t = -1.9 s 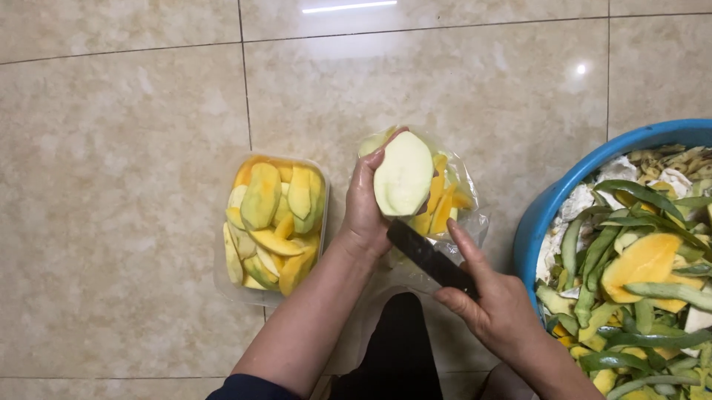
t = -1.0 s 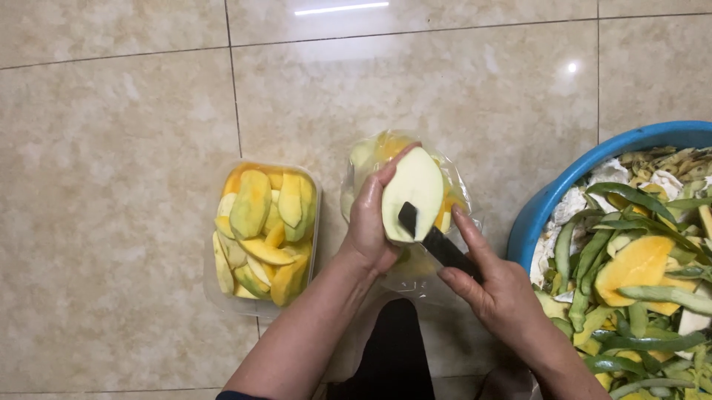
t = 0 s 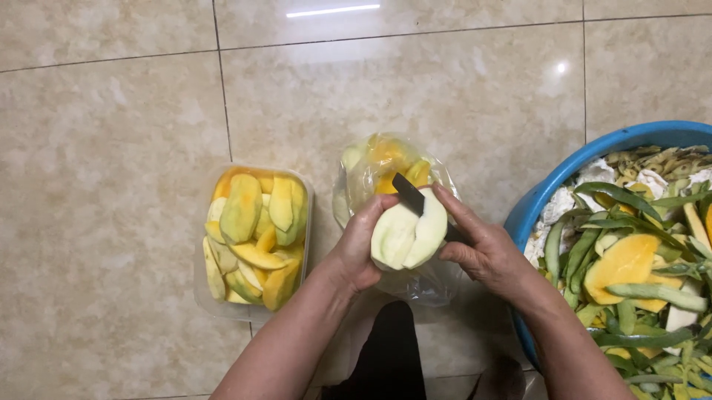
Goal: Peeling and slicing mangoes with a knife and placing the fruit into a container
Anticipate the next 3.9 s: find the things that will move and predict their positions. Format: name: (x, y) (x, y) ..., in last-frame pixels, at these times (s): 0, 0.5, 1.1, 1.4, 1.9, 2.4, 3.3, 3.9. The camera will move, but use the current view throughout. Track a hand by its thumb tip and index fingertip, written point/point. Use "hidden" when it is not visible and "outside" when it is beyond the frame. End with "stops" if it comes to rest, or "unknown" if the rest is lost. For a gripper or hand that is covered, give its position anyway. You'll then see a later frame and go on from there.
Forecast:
peeled pale green mango: (408, 230) (407, 261) (373, 229) (377, 222) (374, 203) (377, 192) (389, 197) (391, 204)
black-bladed knife: (445, 226) (445, 233) (443, 211) (457, 226) (500, 216) (439, 270) (420, 247) (408, 228)
left hand: (400, 188)/(421, 199) (403, 229)/(420, 245) (360, 198)/(397, 195) (361, 195)/(393, 189) (357, 185)/(376, 151) (349, 171)/(363, 138) (361, 182)/(388, 173) (367, 187)/(387, 171)
right hand: (436, 254)/(436, 191) (454, 261)/(451, 219) (440, 222)/(419, 197) (459, 233)/(426, 208) (508, 252)/(497, 187) (444, 298)/(444, 231) (421, 274)/(430, 207) (404, 252)/(412, 191)

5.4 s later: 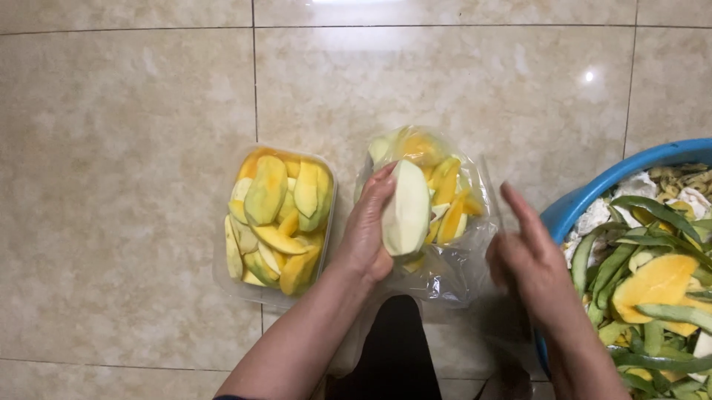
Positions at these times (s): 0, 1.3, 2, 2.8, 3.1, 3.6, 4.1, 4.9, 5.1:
peeled pale green mango: (406, 208) (429, 191) (438, 224) (449, 231) (451, 235) (456, 236) (467, 239) (478, 255) (461, 254)
black-bladed knife: (503, 233) (432, 248) (444, 260) (454, 263) (454, 265) (465, 266) (477, 268) (481, 271) (483, 268)
left hand: (394, 183)/(396, 161) (413, 161)/(430, 153) (433, 176)/(446, 177) (431, 183)/(453, 181) (442, 190)/(461, 191) (432, 187)/(458, 195) (472, 280)/(475, 190) (477, 298)/(487, 207) (453, 273)/(485, 215)
right hand: (499, 240)/(504, 190) (432, 277)/(448, 205) (440, 283)/(458, 213) (452, 278)/(469, 209) (456, 281)/(470, 214) (458, 269)/(472, 208) (449, 313)/(485, 215) (456, 298)/(484, 214) (462, 312)/(480, 218)

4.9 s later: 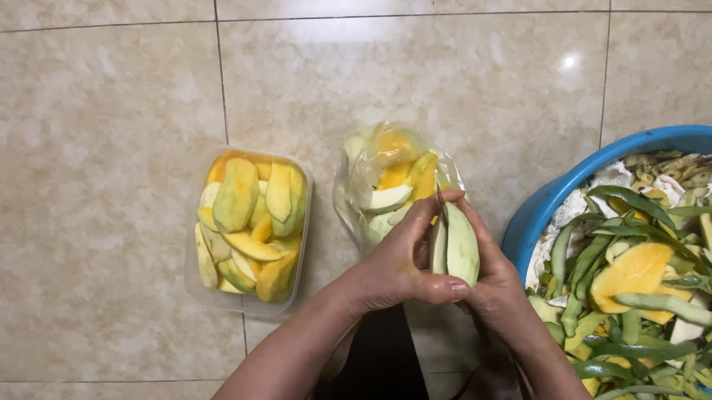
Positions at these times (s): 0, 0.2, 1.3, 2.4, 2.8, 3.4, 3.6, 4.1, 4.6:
peeled pale green mango: (453, 244) (437, 244) (415, 247) (359, 219) (359, 186) (363, 180) (365, 184) (383, 194) (389, 209)
black-bladed knife: (457, 259) (459, 257) (449, 236) (440, 250) (420, 263) (411, 262) (408, 254) (415, 250) (421, 254)
broad pale green mango slice: (463, 244) (454, 244) (425, 241) (414, 214) (405, 219) (405, 219) (405, 219) hidden hidden
left hand: (453, 289)/(461, 195) (429, 265)/(460, 203) (405, 257)/(432, 236) (339, 195)/(371, 157) (337, 159)/(364, 121) (336, 147)/(360, 119) (340, 152)/(364, 125) (358, 161)/(389, 141) (370, 183)/(395, 160)
right hand: (433, 288)/(459, 202) (440, 301)/(455, 205) (429, 277)/(447, 219) (441, 262)/(436, 224) (426, 285)/(432, 213) (409, 287)/(417, 221) (405, 275)/(415, 209) (411, 273)/(417, 209) (412, 276)/(418, 212)

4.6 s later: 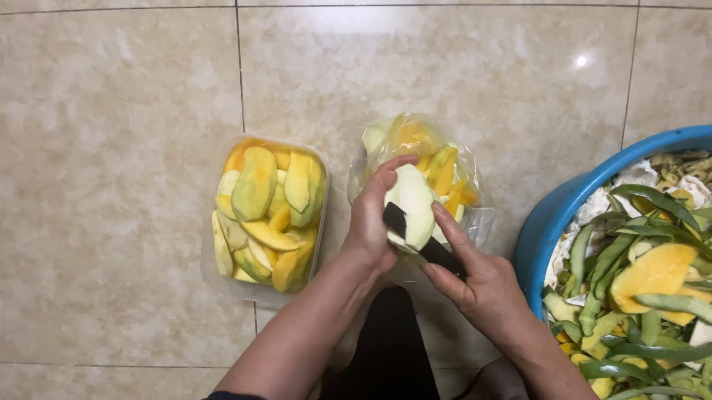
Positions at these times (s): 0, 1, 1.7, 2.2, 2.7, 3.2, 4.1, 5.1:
peeled pale green mango: (408, 208) (404, 220) (406, 232) (412, 234) (412, 236) (411, 234) (413, 237) (397, 204)
black-bladed knife: (438, 253) (431, 245) (445, 235) (450, 241) (450, 240) (449, 236) (500, 223) (454, 206)
left hand: (391, 180)/(415, 159) (392, 180)/(418, 170) (396, 196)/(421, 191) (425, 237)/(426, 204) (424, 259)/(431, 220) (421, 257)/(429, 222) (433, 253)/(432, 216) (380, 185)/(412, 184)
right hand: (429, 275)/(437, 212) (426, 269)/(430, 207) (435, 254)/(448, 190) (446, 270)/(448, 193) (446, 281)/(445, 202) (448, 271)/(445, 204) (477, 234)/(492, 183) (429, 227)/(452, 177)

